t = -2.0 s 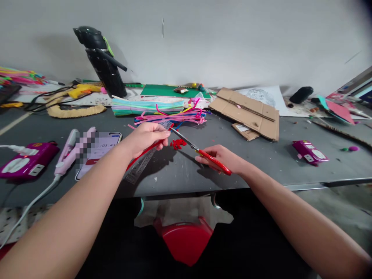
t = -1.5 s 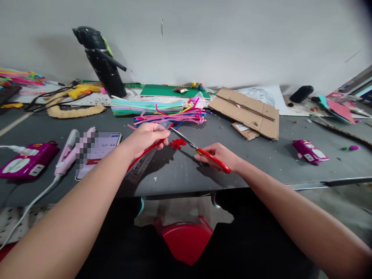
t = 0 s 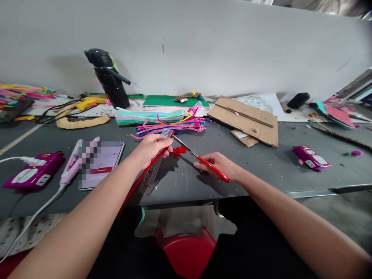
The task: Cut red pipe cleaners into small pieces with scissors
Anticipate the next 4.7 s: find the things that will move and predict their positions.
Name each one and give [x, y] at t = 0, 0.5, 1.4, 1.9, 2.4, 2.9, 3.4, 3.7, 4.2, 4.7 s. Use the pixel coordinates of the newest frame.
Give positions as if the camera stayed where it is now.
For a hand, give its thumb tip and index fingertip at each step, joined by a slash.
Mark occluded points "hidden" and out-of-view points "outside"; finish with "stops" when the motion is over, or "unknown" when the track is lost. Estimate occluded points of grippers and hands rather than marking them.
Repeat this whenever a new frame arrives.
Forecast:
scissors with red and yellow handles: [201, 160] [202, 160] [203, 156] [212, 141] [208, 138] [213, 133] [206, 137] [208, 136] stops
red pipe cleaner: [145, 170] [145, 171] [146, 170] [159, 172] [157, 173] stops
clear plastic ruler: [154, 168] [154, 169] [153, 168] [160, 177] [158, 178] stops
left hand: [175, 141]/[171, 146] [175, 140]/[171, 145] [175, 141]/[171, 145] [187, 156]/[181, 161] [188, 157]/[181, 163] [186, 155]/[181, 160] [187, 155]/[183, 159] stops
right hand: [196, 167]/[211, 170] [196, 168]/[211, 171] [200, 160]/[208, 171] [195, 146]/[200, 153] [190, 151]/[198, 151] [193, 144]/[202, 144] [187, 153]/[191, 154] [187, 151]/[193, 151] [188, 148]/[197, 148] [188, 148]/[198, 149]

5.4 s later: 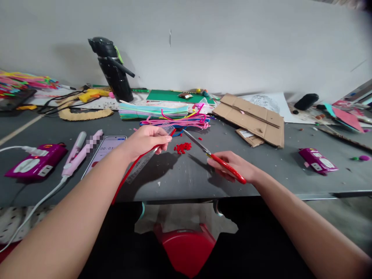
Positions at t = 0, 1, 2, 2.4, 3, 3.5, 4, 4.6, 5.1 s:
scissors with red and yellow handles: [213, 157] [209, 162] [206, 160] [203, 158] [205, 154] [224, 137] [219, 137] [223, 133] [211, 141]
red pipe cleaner: [139, 158] hidden [148, 158] [147, 160] [148, 161] [160, 168] [161, 170] [159, 170] [150, 168]
clear plastic ruler: [145, 159] hidden [149, 165] [147, 167] [150, 165] [160, 173] [162, 176] [161, 176] [156, 169]
right hand: [209, 165]/[221, 170] [204, 172]/[216, 175] [202, 169]/[215, 174] [199, 168]/[216, 174] [201, 160]/[216, 171] [202, 149]/[211, 148] [194, 150]/[200, 152] [196, 146]/[204, 147] [201, 153]/[211, 155]

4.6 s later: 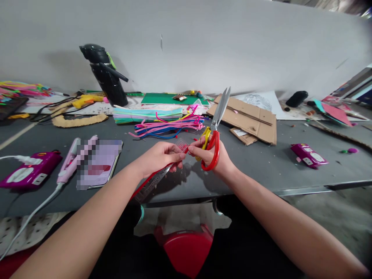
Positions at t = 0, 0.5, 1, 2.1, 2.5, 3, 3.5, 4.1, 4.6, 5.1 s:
scissors with red and yellow handles: [214, 133] [204, 142] [201, 161] [201, 161] [201, 161] [200, 161] [199, 159] [205, 142] [203, 136] [210, 131]
red pipe cleaner: [154, 173] [145, 170] [140, 158] [141, 160] [141, 159] [142, 159] [144, 158] [147, 163] [150, 179] [158, 177]
clear plastic ruler: [156, 178] [151, 172] [140, 165] [141, 165] [141, 165] [142, 165] [143, 165] [149, 167] [158, 179] [157, 179]
left hand: [189, 156]/[183, 160] [179, 147]/[175, 152] [168, 143]/[162, 148] [170, 145]/[165, 149] [170, 144]/[164, 149] [170, 145]/[165, 149] [170, 145]/[164, 147] [178, 145]/[173, 150] [191, 156]/[184, 161] [189, 155]/[183, 160]
right hand: [189, 147]/[197, 147] [194, 154]/[204, 155] [196, 172]/[212, 171] [196, 171]/[210, 172] [195, 171]/[210, 172] [194, 171]/[209, 172] [195, 169]/[211, 169] [194, 157]/[202, 159] [187, 153]/[197, 152] [188, 146]/[195, 146]

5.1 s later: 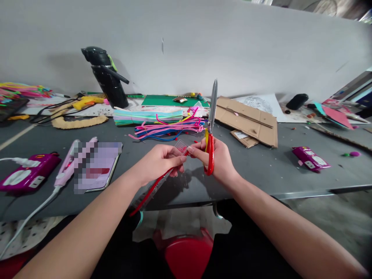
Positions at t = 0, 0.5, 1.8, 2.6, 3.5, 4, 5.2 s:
scissors with red and yellow handles: [210, 134] [212, 133] [201, 165] [201, 165] [200, 164] [204, 158] [213, 138]
red pipe cleaner: [158, 181] [158, 181] [142, 169] [142, 169] [142, 170] [141, 167] [161, 184]
clear plastic ruler: [156, 183] [156, 183] [138, 164] [139, 165] [139, 167] [138, 166] [157, 185]
left hand: [190, 158]/[183, 163] [191, 160]/[183, 164] [171, 146]/[164, 151] [170, 146]/[164, 151] [170, 146]/[165, 151] [168, 144]/[164, 148] [192, 163]/[184, 167]
right hand: [189, 149]/[196, 149] [190, 146]/[195, 149] [196, 176]/[210, 179] [196, 178]/[207, 180] [194, 175]/[211, 177] [197, 162]/[215, 173] [190, 151]/[199, 156]

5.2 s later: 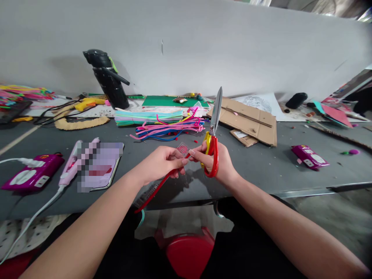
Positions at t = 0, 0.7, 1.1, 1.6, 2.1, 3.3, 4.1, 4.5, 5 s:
scissors with red and yellow handles: [213, 137] [206, 151] [200, 167] [198, 167] [199, 167] [202, 162] [207, 141] stops
red pipe cleaner: [163, 182] [153, 169] [148, 167] [145, 167] [145, 168] [145, 169] [163, 183] [164, 183] [164, 180]
clear plastic ruler: [158, 183] [147, 171] [142, 168] [139, 169] [139, 169] [139, 168] [158, 183] [159, 183] [158, 181]
left hand: [193, 162]/[185, 166] [176, 148]/[171, 153] [171, 146]/[166, 150] [170, 146]/[164, 151] [169, 148]/[163, 152] [169, 145]/[164, 149] [193, 165]/[187, 169] [194, 164]/[186, 167] [190, 161]/[184, 165]
right hand: [191, 150]/[199, 155] [198, 157]/[208, 168] [194, 176]/[209, 180] [192, 176]/[207, 181] [192, 177]/[206, 180] [196, 168]/[212, 178] [190, 160]/[205, 160] [191, 156]/[201, 157] [192, 153]/[202, 155]

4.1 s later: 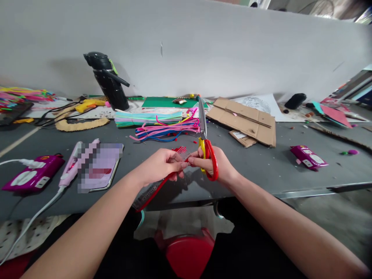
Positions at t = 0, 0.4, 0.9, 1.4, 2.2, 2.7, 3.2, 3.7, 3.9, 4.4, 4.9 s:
scissors with red and yellow handles: [206, 142] [206, 141] [208, 141] [201, 163] [198, 165] [198, 165] [198, 164] [203, 154] [207, 147] [208, 149] [213, 143]
red pipe cleaner: [162, 184] [163, 184] [163, 180] [144, 162] [145, 166] [145, 167] [146, 168] [152, 168] [165, 187] [169, 190] [171, 186]
clear plastic ruler: [157, 184] [158, 184] [157, 181] [137, 165] [138, 168] [139, 169] [140, 169] [146, 170] [159, 187] [163, 191] [164, 188]
left hand: [192, 166]/[186, 169] [192, 164]/[185, 168] [189, 162]/[183, 166] [164, 144]/[159, 148] [167, 147]/[160, 153] [167, 147]/[161, 152] [168, 146]/[162, 151] [174, 148]/[168, 154] [193, 164]/[187, 169] [198, 168]/[191, 174] [197, 166]/[190, 170]
right hand: [189, 160]/[203, 160] [190, 157]/[200, 157] [191, 154]/[201, 156] [195, 171]/[209, 177] [192, 175]/[205, 178] [192, 174]/[205, 178] [192, 174]/[205, 177] [193, 167]/[204, 169] [191, 164]/[203, 164] [194, 166]/[205, 164] [194, 158]/[206, 156]

